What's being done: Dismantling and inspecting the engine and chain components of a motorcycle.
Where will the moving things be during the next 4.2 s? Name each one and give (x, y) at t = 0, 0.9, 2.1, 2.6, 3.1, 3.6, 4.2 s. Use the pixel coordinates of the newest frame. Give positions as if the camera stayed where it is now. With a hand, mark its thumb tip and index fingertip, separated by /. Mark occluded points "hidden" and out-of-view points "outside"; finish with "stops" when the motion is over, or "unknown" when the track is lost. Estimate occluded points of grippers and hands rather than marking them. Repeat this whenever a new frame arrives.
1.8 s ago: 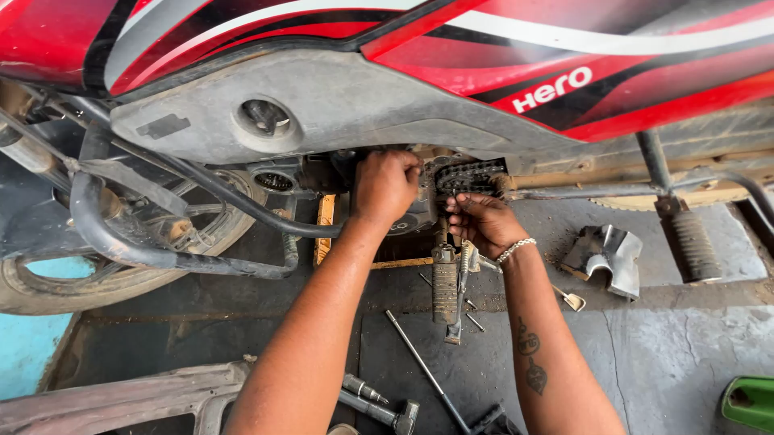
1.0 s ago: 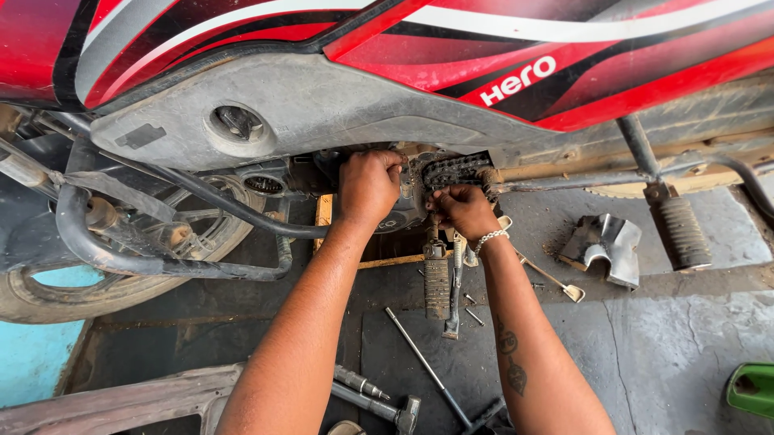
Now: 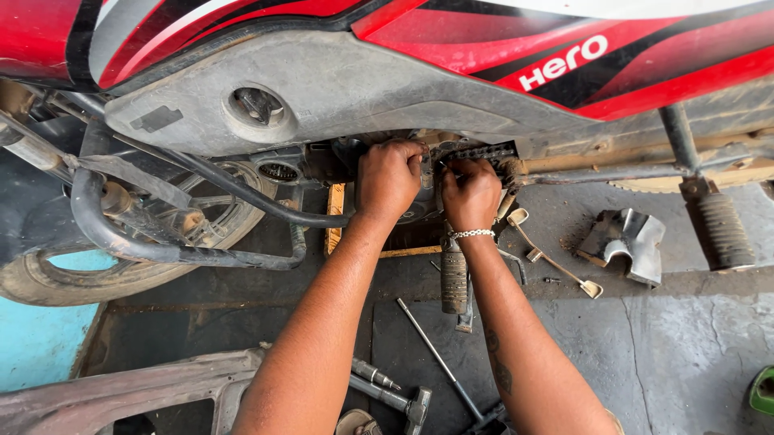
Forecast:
left hand: (418, 155)/(423, 150) (364, 257)/(341, 227) (401, 219)/(388, 202) (447, 192)/(423, 149) (440, 177)/(427, 135) (414, 181)/(393, 164) (370, 176)/(364, 171)
right hand: (449, 171)/(452, 162) (463, 219)/(468, 222) (473, 215)/(463, 157) (467, 180)/(476, 122) (465, 164)/(464, 136) (466, 188)/(479, 182) (426, 200)/(466, 179)

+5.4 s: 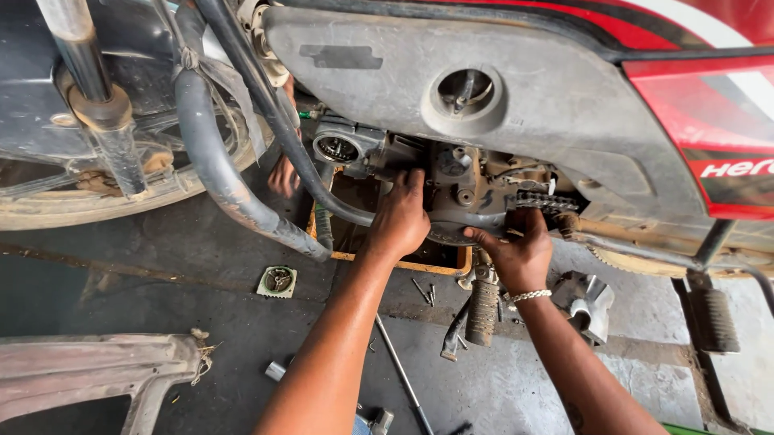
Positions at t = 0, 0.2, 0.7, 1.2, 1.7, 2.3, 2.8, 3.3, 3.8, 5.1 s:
left hand: (417, 206)/(418, 171) (416, 207)/(416, 171) (417, 207)/(419, 173) (423, 223)/(419, 172) (426, 225)/(418, 172) (454, 239)/(419, 172) (456, 240)/(419, 174) (458, 242)/(421, 175) (464, 242)/(422, 179) (478, 232)/(420, 181)
right hand: (467, 233)/(510, 220) (468, 230)/(509, 212) (466, 214)/(525, 189) (438, 170)/(471, 152) (447, 165)/(471, 153) (443, 165)/(467, 144) (444, 166)/(466, 145) (453, 190)/(492, 154) (493, 255)/(516, 230) (512, 213)/(531, 213)

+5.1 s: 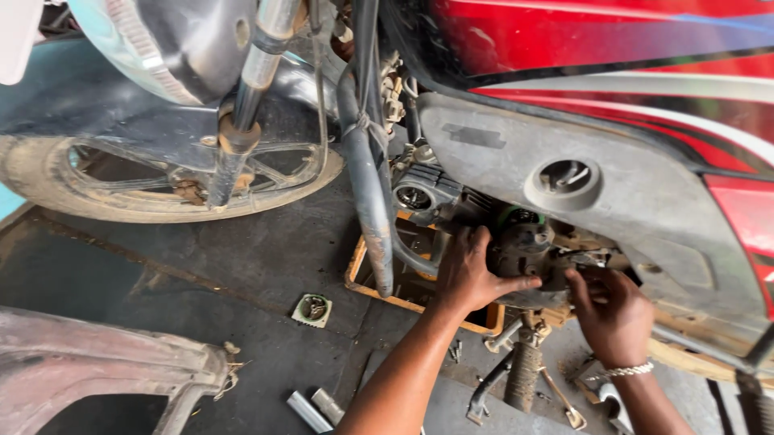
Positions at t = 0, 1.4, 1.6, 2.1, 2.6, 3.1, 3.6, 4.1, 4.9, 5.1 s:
left hand: (536, 288)/(484, 232) (518, 212)/(509, 202) (519, 209)/(514, 202) (522, 212)/(514, 203) (527, 209)/(514, 195) (528, 209)/(511, 191) (528, 208)/(512, 189) (527, 210)/(506, 184) stops
right hand: (568, 276)/(584, 279) (547, 216)/(559, 208) (551, 220)/(571, 206) (550, 217)/(571, 201) (550, 219)/(565, 206) (544, 216)/(559, 202) stops

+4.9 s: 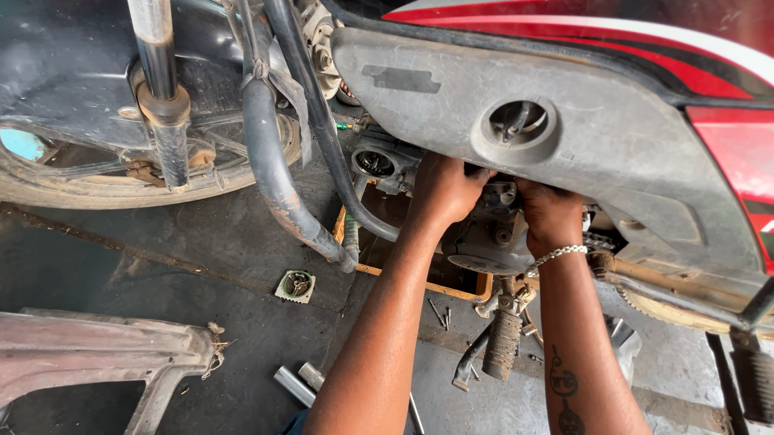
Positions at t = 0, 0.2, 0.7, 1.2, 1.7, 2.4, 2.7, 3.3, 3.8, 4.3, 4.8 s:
grey metal engine side cover with stator coil: (493, 234) (495, 234) (477, 241) (471, 244) (474, 246) (468, 243) (469, 243) (469, 252) (562, 329) (586, 311) (589, 303)
left hand: (494, 170)/(477, 142) (494, 172)/(475, 141) (447, 219)/(436, 221) (428, 225)/(455, 231) (434, 229)/(453, 237) (432, 226)/(452, 234) (431, 228)/(455, 229) (431, 240)/(463, 247) (541, 349)/(492, 320) (593, 431)/(534, 375) outside/(501, 427)
right hand: (514, 176)/(531, 154) (514, 178)/(529, 157) (510, 185)/(517, 172) (474, 201)/(501, 188) (481, 196)/(511, 186) (474, 192)/(496, 185) (475, 189)/(500, 177) (466, 191)/(505, 185) (614, 266)/(606, 266) (704, 263)/(652, 264) (673, 294)/(648, 313)

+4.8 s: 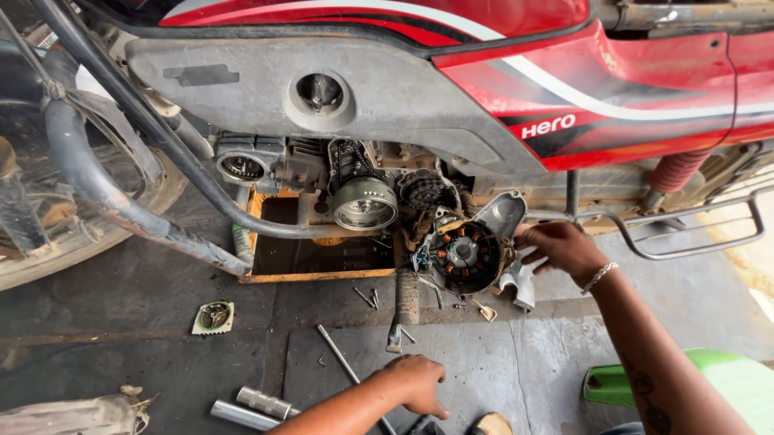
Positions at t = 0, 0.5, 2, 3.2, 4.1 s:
left hand: (445, 419)/(437, 379) (419, 428)/(413, 387) (389, 365)/(384, 329) (388, 373)/(390, 329) (390, 370)/(392, 327)
right hand: (527, 220)/(520, 242) (521, 247)/(522, 242) (496, 213)/(493, 222) (502, 255)/(522, 265) (493, 270)/(510, 286)

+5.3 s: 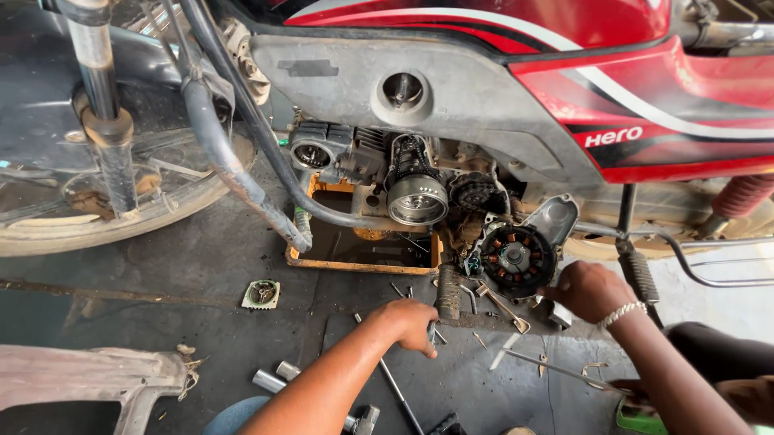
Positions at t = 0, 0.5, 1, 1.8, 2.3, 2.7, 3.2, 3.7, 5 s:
black rag: (449, 427) hidden hidden (445, 326) (446, 311) (430, 312) (451, 325) (427, 290) (435, 312)
left hand: (433, 358)/(432, 317) (425, 281)/(408, 263) (374, 222)/(403, 241) (434, 271)/(449, 279) (411, 263)/(417, 265) (414, 257)/(433, 270) (447, 264)/(427, 243) (441, 275)/(445, 287) (436, 270)/(438, 285)

